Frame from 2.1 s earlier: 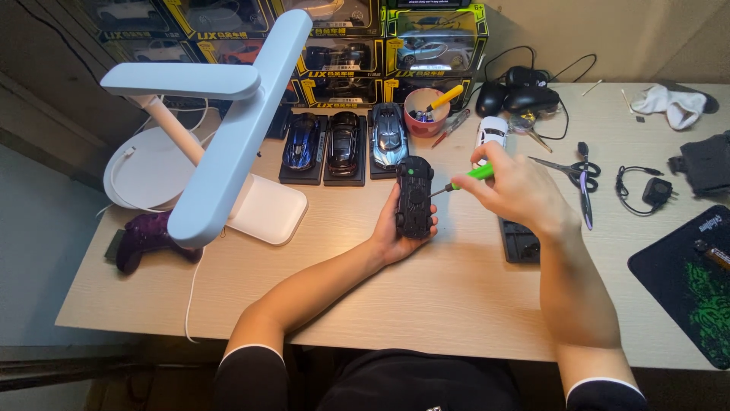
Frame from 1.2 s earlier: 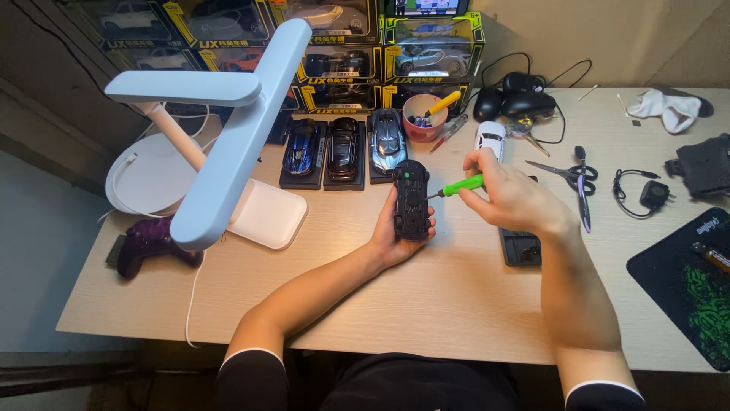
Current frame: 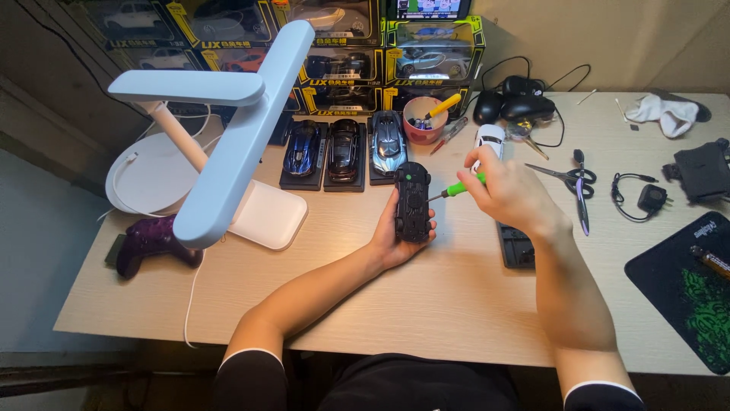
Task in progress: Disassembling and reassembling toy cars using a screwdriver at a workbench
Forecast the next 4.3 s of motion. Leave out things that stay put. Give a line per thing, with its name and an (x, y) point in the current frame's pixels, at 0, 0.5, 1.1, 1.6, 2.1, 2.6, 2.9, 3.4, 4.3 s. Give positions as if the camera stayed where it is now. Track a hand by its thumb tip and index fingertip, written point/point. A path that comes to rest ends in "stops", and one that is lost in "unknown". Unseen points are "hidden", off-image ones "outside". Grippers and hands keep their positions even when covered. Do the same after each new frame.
green screwdriver: (463, 186) (464, 171) (436, 179) (434, 181) (426, 199) (428, 200) (438, 188) stops
right hand: (463, 179)/(471, 167) (469, 160)/(474, 156) (439, 170)/(446, 170) (434, 172)/(447, 177) (422, 202)/(423, 197) (431, 205)/(430, 206) (437, 188)/(443, 182) (442, 190)/(450, 176) (445, 189)/(454, 176)

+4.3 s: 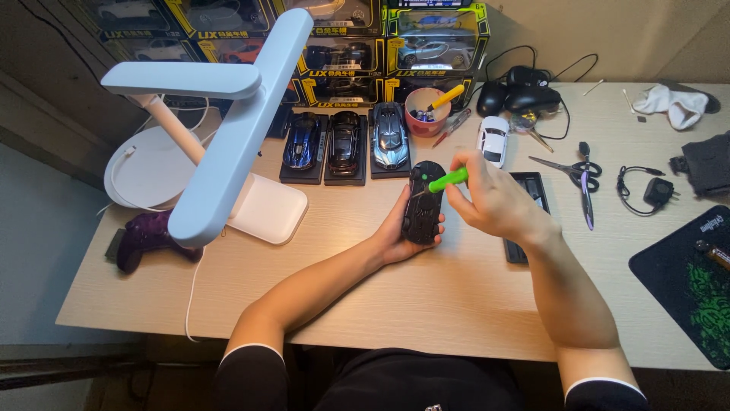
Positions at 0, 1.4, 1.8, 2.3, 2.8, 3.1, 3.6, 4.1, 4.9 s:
purple toy car: (423, 203) (405, 192) stops
green screwdriver: (444, 182) (435, 199) (437, 210) (429, 224) (439, 219) (440, 226) stops
left hand: (408, 182)/(440, 210) (381, 182)/(418, 193) (382, 183)/(418, 192) (383, 183)/(419, 195) (392, 183)/(424, 198) stops
right hand: (448, 183)/(458, 170) (436, 196)/(438, 188) (436, 210)/(446, 202) (433, 230)/(440, 226) (440, 222)/(447, 210) (444, 225)/(461, 226) (446, 230)/(461, 231) (445, 232)/(453, 227) (448, 225)/(459, 223)

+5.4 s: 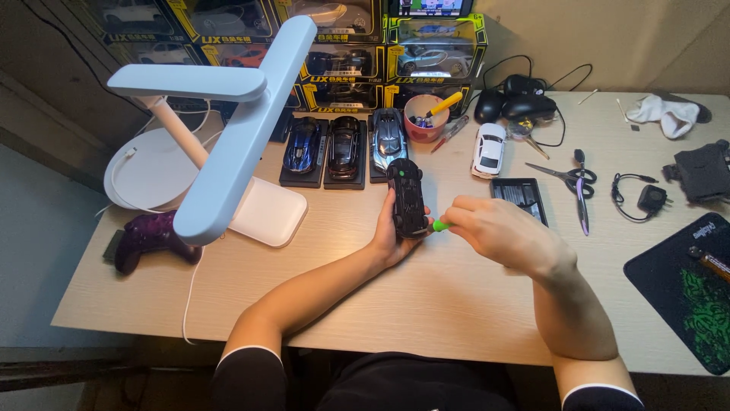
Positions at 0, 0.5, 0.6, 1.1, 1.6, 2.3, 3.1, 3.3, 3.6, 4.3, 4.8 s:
purple toy car: (407, 199) (409, 198) (410, 199) (406, 199) (405, 198) (405, 198) (407, 198) (409, 199) (407, 197) (396, 204) (404, 233)
green screwdriver: (441, 225) (446, 225) (454, 221) (452, 218) (446, 222) (448, 222) (448, 218) (448, 223) (450, 224) (443, 250) (432, 289)
left hand: (391, 189)/(424, 205) (394, 188)/(428, 206) (394, 188)/(428, 206) (385, 187)/(420, 201) (384, 188)/(419, 201) (384, 187)/(419, 200) (387, 187)/(422, 199) (389, 187)/(423, 200) (388, 186)/(423, 201) (400, 207)/(406, 210) (403, 249)/(406, 228)
right hand: (447, 229)/(451, 226) (458, 220)/(460, 227) (465, 210)/(460, 224) (460, 225)/(463, 214) (452, 227)/(461, 224) (450, 229)/(473, 226) (452, 224)/(454, 218) (455, 229)/(468, 226) (455, 228)/(481, 227) (452, 253)/(466, 266) (434, 292)/(430, 295)

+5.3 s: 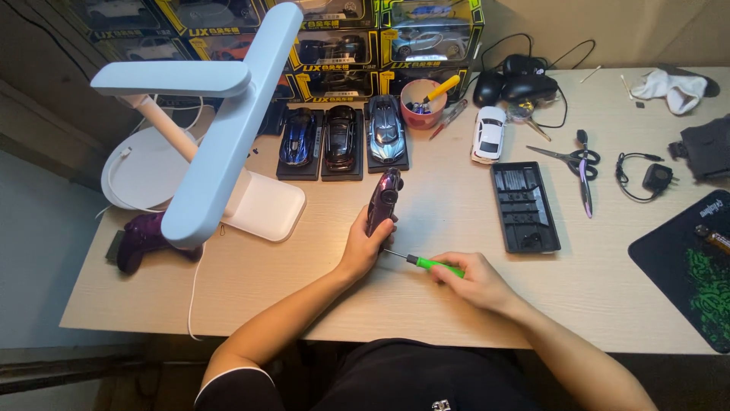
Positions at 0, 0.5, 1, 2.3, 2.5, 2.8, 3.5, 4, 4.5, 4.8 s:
right hand: (436, 270)/(426, 266) (444, 260)/(433, 264) (442, 257)/(438, 268) (442, 266)/(434, 258) (455, 253)/(444, 244) (435, 272)/(432, 254) (449, 257)/(440, 266) (449, 262)/(444, 268) (446, 264)/(442, 256) (446, 265)/(443, 253)

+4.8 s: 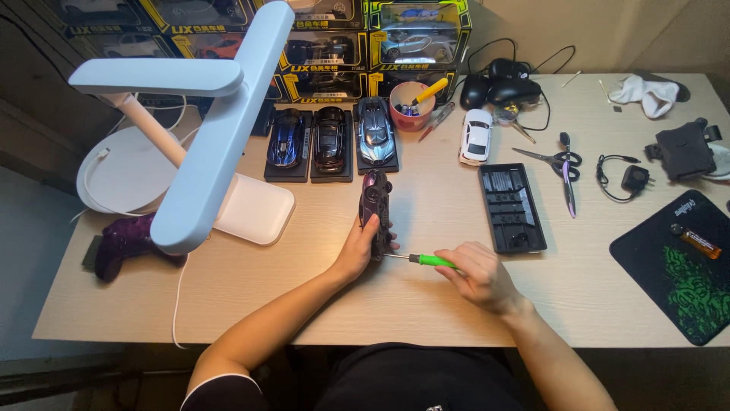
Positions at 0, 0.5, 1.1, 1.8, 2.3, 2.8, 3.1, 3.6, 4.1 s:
purple toy car: (375, 212) (392, 208) (342, 183) (399, 239) (397, 234) stops
green screwdriver: (428, 260) (458, 235) (456, 238) (472, 231) (474, 238) (467, 235) (460, 237) (466, 236) (459, 238)
left hand: (375, 214)/(381, 215) (397, 232)/(375, 196) (332, 175)/(355, 182) (399, 243)/(395, 206) (407, 261)/(403, 211) (404, 260)/(401, 207) (405, 257)/(401, 208) (401, 245)/(398, 208) (400, 245)/(398, 207)
right hand: (438, 264)/(434, 253) (466, 239)/(465, 233) (467, 239)/(465, 236) (484, 235)/(483, 226) (489, 240)/(480, 241) (470, 252)/(476, 230) (469, 245)/(469, 244) (472, 242)/(471, 233) (480, 233)/(462, 252)

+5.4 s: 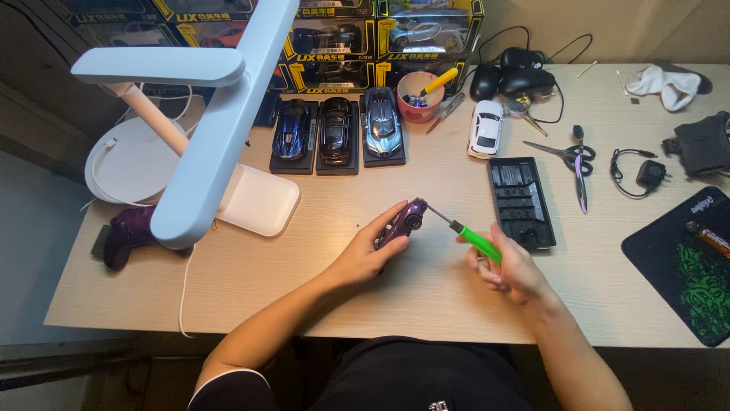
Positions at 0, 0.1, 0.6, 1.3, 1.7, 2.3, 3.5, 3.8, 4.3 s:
purple toy car: (399, 228) (399, 226) (396, 225) (396, 227) (395, 225) (390, 240) (329, 213) (318, 218) (321, 219)
green screwdriver: (467, 234) (464, 233) (468, 231) (463, 232) (460, 231) (476, 224) (406, 220) (391, 216) (422, 205)
left hand: (406, 238)/(405, 200) (406, 238)/(404, 200) (404, 236)/(404, 199) (402, 237)/(403, 198) (401, 234)/(401, 197) (400, 258)/(409, 225) (342, 229)/(329, 188) (356, 226)/(358, 211) (359, 229)/(363, 222)
right hand: (490, 227)/(466, 241) (483, 231)/(464, 244) (469, 240)/(476, 230) (468, 237)/(469, 242) (469, 239)/(462, 232) (478, 229)/(480, 221) (400, 244)/(406, 232) (398, 228)/(404, 224) (418, 232)/(423, 219)

